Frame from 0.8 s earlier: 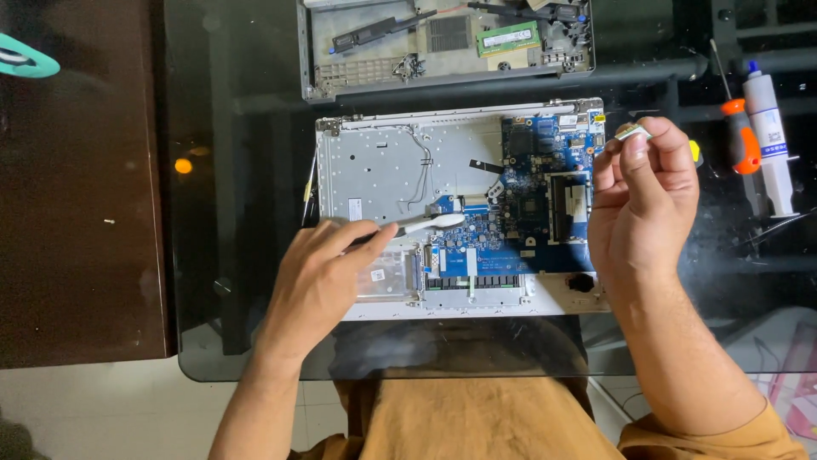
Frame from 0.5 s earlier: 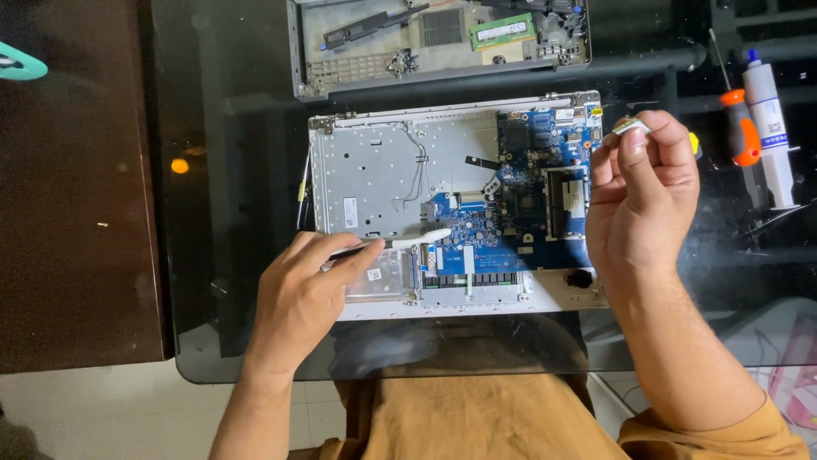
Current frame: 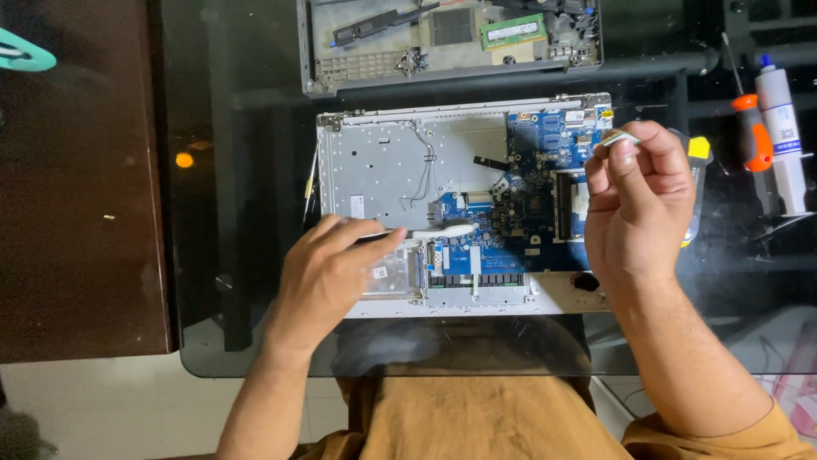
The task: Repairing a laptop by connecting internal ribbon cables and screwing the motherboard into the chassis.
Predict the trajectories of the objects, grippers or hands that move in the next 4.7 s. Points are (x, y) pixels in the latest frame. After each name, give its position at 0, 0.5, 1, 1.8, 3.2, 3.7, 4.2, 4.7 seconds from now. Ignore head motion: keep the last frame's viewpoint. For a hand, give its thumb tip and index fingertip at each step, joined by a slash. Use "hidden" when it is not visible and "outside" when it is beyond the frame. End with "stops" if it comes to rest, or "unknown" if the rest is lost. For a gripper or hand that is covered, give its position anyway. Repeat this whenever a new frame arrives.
white and black toothbrush: (414, 234) (417, 231) (408, 223) (425, 222) (461, 241) (269, 203) (277, 202) (267, 187)
small wireless card with white label: (619, 139) (552, 159) (563, 151) (511, 196) (512, 210) (531, 179) (514, 199) (523, 191)
left hand: (363, 251)/(400, 230) (364, 244)/(405, 234) (357, 239)/(398, 226) (381, 260)/(400, 227) (428, 285)/(441, 252) (265, 247)/(262, 225) (273, 241)/(273, 214) (261, 221)/(252, 189)
right hand: (619, 148)/(631, 132) (567, 163)/(569, 142) (582, 156)/(583, 137) (522, 208)/(523, 197) (524, 210)/(559, 215) (544, 181)/(572, 185) (527, 194)/(549, 184) (538, 180)/(564, 169)

